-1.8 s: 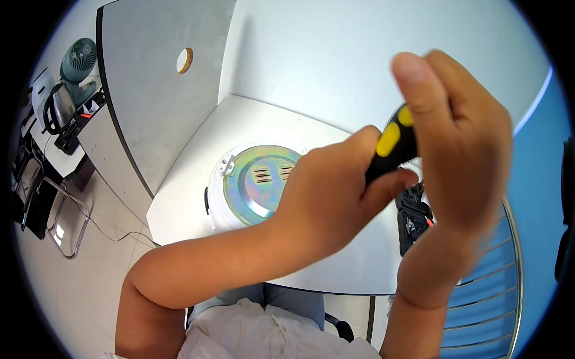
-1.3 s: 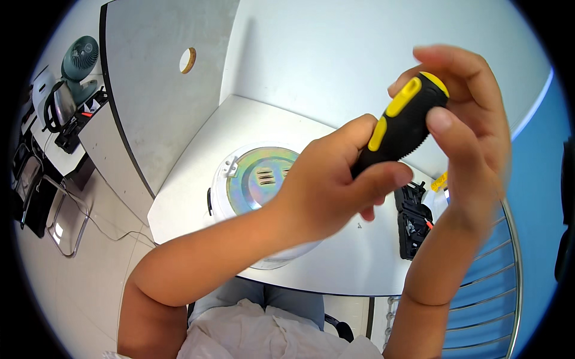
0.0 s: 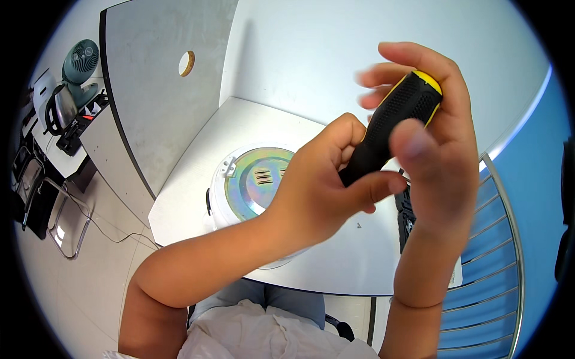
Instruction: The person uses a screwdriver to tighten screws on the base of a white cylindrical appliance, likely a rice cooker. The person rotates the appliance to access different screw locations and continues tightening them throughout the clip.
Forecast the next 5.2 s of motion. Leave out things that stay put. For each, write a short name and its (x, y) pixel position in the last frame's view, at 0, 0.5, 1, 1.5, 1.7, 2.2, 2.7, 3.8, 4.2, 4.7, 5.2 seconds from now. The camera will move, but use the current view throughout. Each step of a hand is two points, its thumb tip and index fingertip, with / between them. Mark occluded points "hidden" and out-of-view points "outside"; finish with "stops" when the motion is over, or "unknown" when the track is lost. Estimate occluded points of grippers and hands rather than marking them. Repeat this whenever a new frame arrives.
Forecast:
black and yellow screwdriver: (379, 144) (382, 151) (382, 150) (375, 147) (379, 160) (396, 161) (410, 177) (372, 91) (364, 90) (362, 84) (373, 88)
left hand: (399, 186)/(372, 164) (379, 200)/(362, 174) (377, 202)/(355, 172) (372, 201)/(361, 183) (375, 222)/(356, 178) (277, 255)/(288, 245) (277, 259)/(289, 246) (294, 173)/(298, 140) (295, 195)/(304, 168) stops
right hand: (388, 126)/(390, 46) (427, 123)/(415, 47) (457, 124)/(409, 58) (438, 116)/(408, 50) (427, 135)/(414, 58) (416, 146)/(447, 62) (453, 158)/(463, 83) (402, 55)/(380, 38) (398, 57)/(373, 39) (403, 60)/(364, 27) (410, 68)/(369, 29)

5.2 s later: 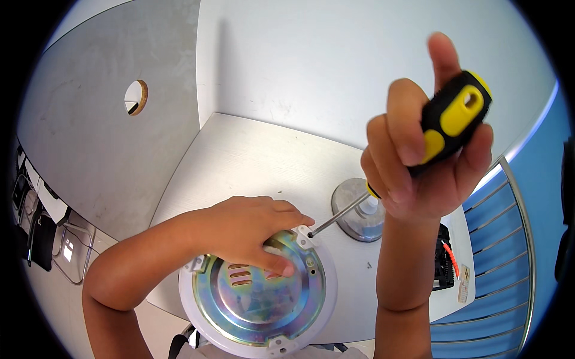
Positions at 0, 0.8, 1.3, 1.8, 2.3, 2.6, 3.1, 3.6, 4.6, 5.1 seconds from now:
black and yellow screwdriver: (422, 153) (399, 147) (410, 166) (406, 144) (409, 136) (407, 148) (395, 159) (405, 158) (398, 137) (395, 139)
left hand: (288, 273)/(306, 220) (387, 180)/(370, 187) (409, 179)/(389, 190) (414, 170)/(389, 169) (416, 161)/(386, 173) (444, 148)/(418, 161) (434, 117)/(410, 144) (422, 86)/(425, 138) (418, 162)/(376, 160) (419, 150)/(393, 154)
right hand: (496, 124)/(416, 23) (438, 119)/(395, 71) (458, 28)/(426, 11) (448, 27)/(421, 15) (409, 38)/(440, 94) (424, 60)/(408, 69) (431, 68)/(420, 81) (444, 73)/(417, 73) (412, 59)/(436, 92) (450, 57)/(417, 38)

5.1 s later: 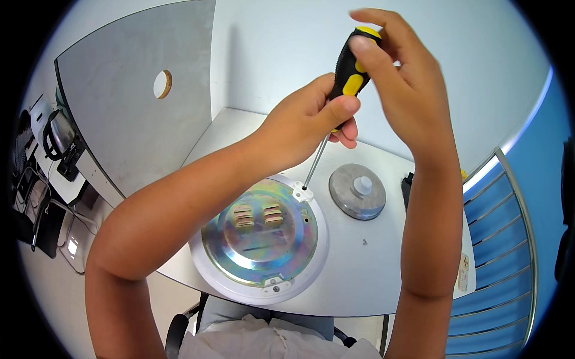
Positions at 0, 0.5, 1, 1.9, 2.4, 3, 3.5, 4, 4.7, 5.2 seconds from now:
black and yellow screwdriver: (346, 92) (345, 94) (354, 101) (348, 95) (348, 95) (357, 100) (353, 96) stops
left hand: (364, 97)/(357, 111) (360, 92)/(359, 114) (363, 86)/(367, 102) (367, 102)/(353, 95) (373, 113)/(344, 103) (376, 122)/(351, 105) (370, 115)/(356, 107) (360, 112)/(355, 126) (358, 115)/(349, 132) (352, 111)/(354, 134)
right hand: (364, 32)/(351, 27) (370, 43)/(338, 30) (379, 46)/(373, 22) (364, 46)/(356, 27) (366, 45)/(361, 25) (372, 39)/(388, 32) (377, 23)/(370, 23) (369, 26)/(365, 18) (360, 27)/(357, 24) (372, 35)/(348, 23)

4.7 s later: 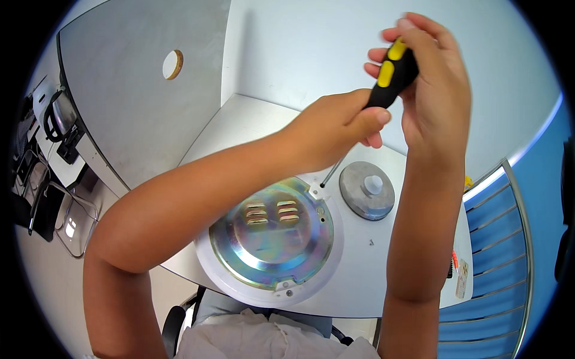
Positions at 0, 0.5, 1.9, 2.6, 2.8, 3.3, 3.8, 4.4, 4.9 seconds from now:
black and yellow screwdriver: (383, 92) (385, 91) (386, 101) (428, 107) (452, 115) (502, 261) (478, 318) (482, 305) (442, 265)
small metal screw: hidden hidden hidden (326, 179) (344, 180) hidden hidden (392, 244) hidden
left hand: (388, 114)/(374, 130) (384, 108)/(380, 132) (380, 134)/(372, 126) (311, 186)/(329, 166) (335, 187)/(345, 175) (372, 220)/(371, 218) (348, 221)/(347, 220) (438, 187)/(443, 170) (278, 294)/(282, 279)
right hand: (402, 23)/(395, 20) (415, 33)/(388, 17) (446, 58)/(408, 11) (482, 65)/(456, 21) (508, 84)/(488, 41) (538, 277)/(549, 252) (502, 337)/(517, 316) (516, 314)/(525, 291) (551, 227)/(540, 116)

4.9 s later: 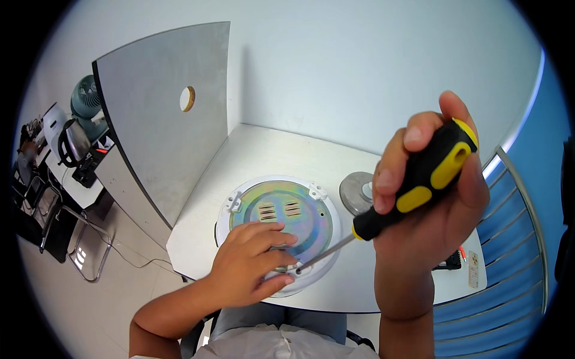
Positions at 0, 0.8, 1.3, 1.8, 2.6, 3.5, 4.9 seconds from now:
black and yellow screwdriver: (395, 205) (335, 186) (349, 212) (361, 202) (353, 185) (363, 181) (356, 188)
left hand: (289, 280)/(292, 264) (293, 281)/(292, 272) (328, 260)/(348, 232) (363, 234)/(348, 213) (365, 192)/(362, 200) (396, 205)/(372, 198) (347, 211)/(352, 224)
right hand: (491, 157)/(444, 82) (428, 127)/(382, 74) (440, 167)/(358, 94) (459, 105)/(383, 35) (348, 125)/(363, 127) (387, 116)/(380, 95) (397, 94)/(348, 68)

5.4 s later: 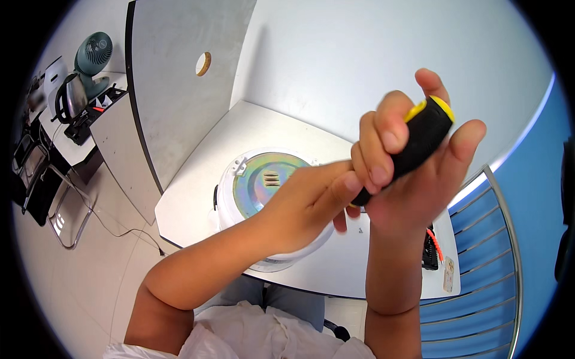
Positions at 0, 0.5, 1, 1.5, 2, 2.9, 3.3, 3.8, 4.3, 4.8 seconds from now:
black and yellow screwdriver: (391, 166) (376, 163) (373, 175) (375, 168) (378, 179) (395, 158) (399, 177) (390, 165) (389, 156) (380, 160)
left hand: (361, 175)/(361, 182) (396, 90)/(399, 59) (454, 118)/(408, 91) (422, 122)/(433, 114) (462, 132)/(425, 127) (286, 218)/(296, 201) (285, 250)/(287, 247) (279, 255)/(286, 257) (279, 255)/(291, 249) (280, 257)/(293, 248)
right hand: (465, 111)/(418, 61) (430, 105)/(368, 106) (453, 141)/(385, 107) (437, 134)/(375, 111) (450, 129)/(383, 95) (468, 133)/(420, 78) (465, 164)/(426, 91) (434, 136)/(406, 89) (436, 129)/(404, 99) (443, 131)/(432, 180)

